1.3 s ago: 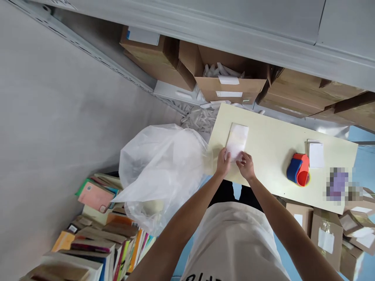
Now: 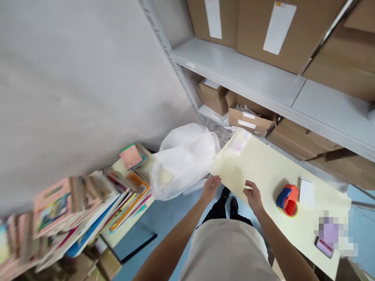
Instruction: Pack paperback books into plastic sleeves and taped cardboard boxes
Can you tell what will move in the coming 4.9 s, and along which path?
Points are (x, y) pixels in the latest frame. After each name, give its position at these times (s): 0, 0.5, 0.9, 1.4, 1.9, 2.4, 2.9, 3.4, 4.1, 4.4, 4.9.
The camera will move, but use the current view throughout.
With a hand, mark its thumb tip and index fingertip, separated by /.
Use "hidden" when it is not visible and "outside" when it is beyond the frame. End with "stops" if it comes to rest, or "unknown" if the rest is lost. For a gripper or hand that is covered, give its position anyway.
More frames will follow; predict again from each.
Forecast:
small cardboard box with white labels: hidden outside outside outside outside outside outside (239, 217) (250, 184) (256, 182) (255, 181)
left hand: (221, 179)/(221, 178) (175, 222)/(178, 214) outside outside outside outside outside (197, 207)/(204, 192) (238, 173)/(237, 162) (243, 170)/(243, 162) (245, 163)/(243, 166)
right hand: (245, 188)/(245, 182) (200, 208)/(202, 200) outside/(118, 269) outside outside outside outside/(155, 272) (271, 227)/(267, 227) (271, 183)/(267, 185) (276, 181)/(281, 172) (270, 193)/(286, 184)

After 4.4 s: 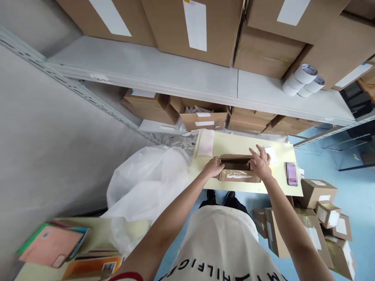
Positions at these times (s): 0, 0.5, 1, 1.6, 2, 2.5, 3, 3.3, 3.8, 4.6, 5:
small cardboard box with white labels: (238, 169) (237, 168) (239, 165) (239, 165) (241, 166) (241, 166) (239, 167) (239, 168) (239, 168) (241, 167) (245, 163)
blue and orange tape dispenser: (264, 166) (264, 166) (264, 166) (264, 166) (261, 165) (275, 155) (255, 159) (255, 161) (262, 161) (259, 162) (264, 161)
left hand: (223, 165)/(219, 159) (222, 158)/(222, 162) (222, 152)/(223, 153) (228, 167)/(225, 157) (236, 176)/(235, 160) (238, 176)/(238, 158) (242, 169)/(236, 155) (243, 153)/(243, 156) (219, 160)/(218, 163) (237, 174)/(225, 155) (235, 176)/(238, 154)
right hand: (251, 159)/(251, 150) (252, 171)/(258, 157) (250, 170)/(259, 154) (250, 165)/(254, 156) (257, 170)/(263, 163) (279, 163)/(277, 153) (259, 151)/(258, 158) (259, 153)/(257, 159) (263, 157)/(261, 159) (261, 157)/(260, 160) (266, 158)/(264, 160)

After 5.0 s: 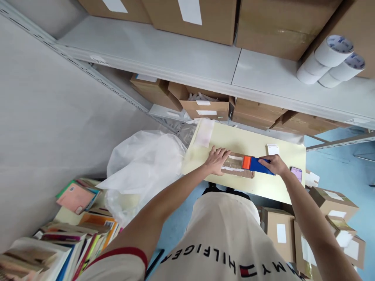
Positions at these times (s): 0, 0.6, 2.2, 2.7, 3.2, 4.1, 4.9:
small cardboard box with white labels: (234, 164) (236, 163) (231, 170) (232, 169) (231, 173) (232, 174) (242, 161)
blue and orange tape dispenser: (257, 165) (264, 168) (274, 184) stops
left hand: (224, 174)/(232, 152) (249, 180)/(253, 159) (216, 162)/(217, 152) (219, 167)/(216, 156) (214, 162)/(215, 155) (218, 185)/(218, 158) (230, 174)/(221, 153)
right hand: (261, 162)/(259, 163) (266, 166)/(264, 166) (248, 174)/(253, 166) (247, 175)/(253, 169) (256, 182)/(264, 172) (249, 178)/(255, 164) (235, 168)/(240, 154)

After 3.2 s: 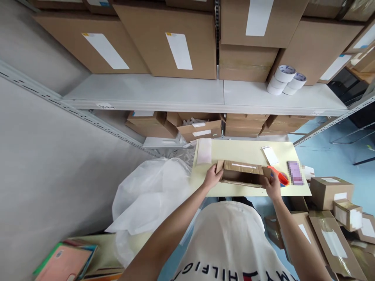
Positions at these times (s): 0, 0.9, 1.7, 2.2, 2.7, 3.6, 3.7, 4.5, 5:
paperback book in translucent plastic sleeve: (204, 151) (204, 151) (204, 151) (205, 152) (213, 149) (245, 158) (245, 162) (241, 165) (241, 165)
small cardboard box with white labels: (241, 174) (242, 175) (247, 164) (250, 166) (250, 166) (241, 170) (240, 171) (240, 166) (240, 166)
left hand: (223, 170)/(222, 165) (232, 191)/(225, 166) (239, 178)/(225, 162) (206, 163)/(201, 159) (211, 158)/(204, 151) (232, 160)/(237, 156) (234, 163)/(240, 161) (220, 167)/(210, 160) (232, 188)/(230, 169)
right hand: (264, 178)/(268, 168) (257, 176)/(258, 162) (243, 170)/(243, 157) (226, 176)/(224, 169) (224, 179)/(223, 171) (253, 175)/(260, 163) (253, 176)/(259, 164) (255, 163)/(256, 154) (252, 166)/(247, 157)

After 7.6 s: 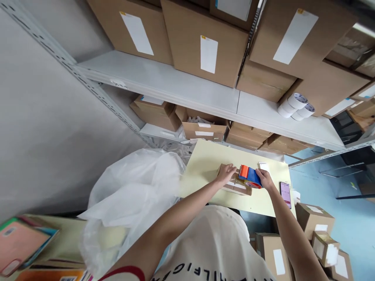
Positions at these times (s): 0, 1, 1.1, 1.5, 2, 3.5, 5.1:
blue and orange tape dispenser: (250, 176) (257, 182) (254, 183) (252, 183) (253, 182) (272, 186) (269, 197)
left hand: (237, 168)/(237, 168) (222, 167)/(221, 172) (216, 168)/(215, 173) (217, 171)/(214, 169) (228, 194)/(227, 164) (249, 197)/(249, 186) (220, 184)/(217, 174)
right hand: (255, 169)/(260, 177) (259, 175)/(265, 184) (258, 176)/(264, 185) (256, 176)/(260, 186) (257, 176)/(261, 185) (257, 183)/(258, 184) (249, 185)/(246, 185)

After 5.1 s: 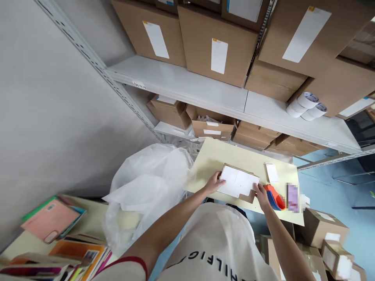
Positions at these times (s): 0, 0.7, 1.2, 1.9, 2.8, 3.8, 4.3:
small cardboard box with white labels: (238, 183) (237, 170) (248, 170) (257, 176) (247, 175) (244, 167) (241, 169)
blue and orange tape dispenser: (274, 197) (274, 197) (272, 198) (271, 196) (243, 201) (254, 173) (247, 211)
left hand: (226, 180)/(223, 171) (224, 171)/(220, 157) (255, 175)/(256, 170) (266, 184)/(264, 184) (246, 176)/(247, 171) (246, 161)/(244, 156) (250, 160)/(243, 155)
right hand: (254, 184)/(251, 184) (253, 183)/(255, 178) (268, 199)/(270, 200) (276, 197)/(266, 203) (246, 200)/(238, 207) (258, 170)/(255, 170) (250, 217)/(248, 201)

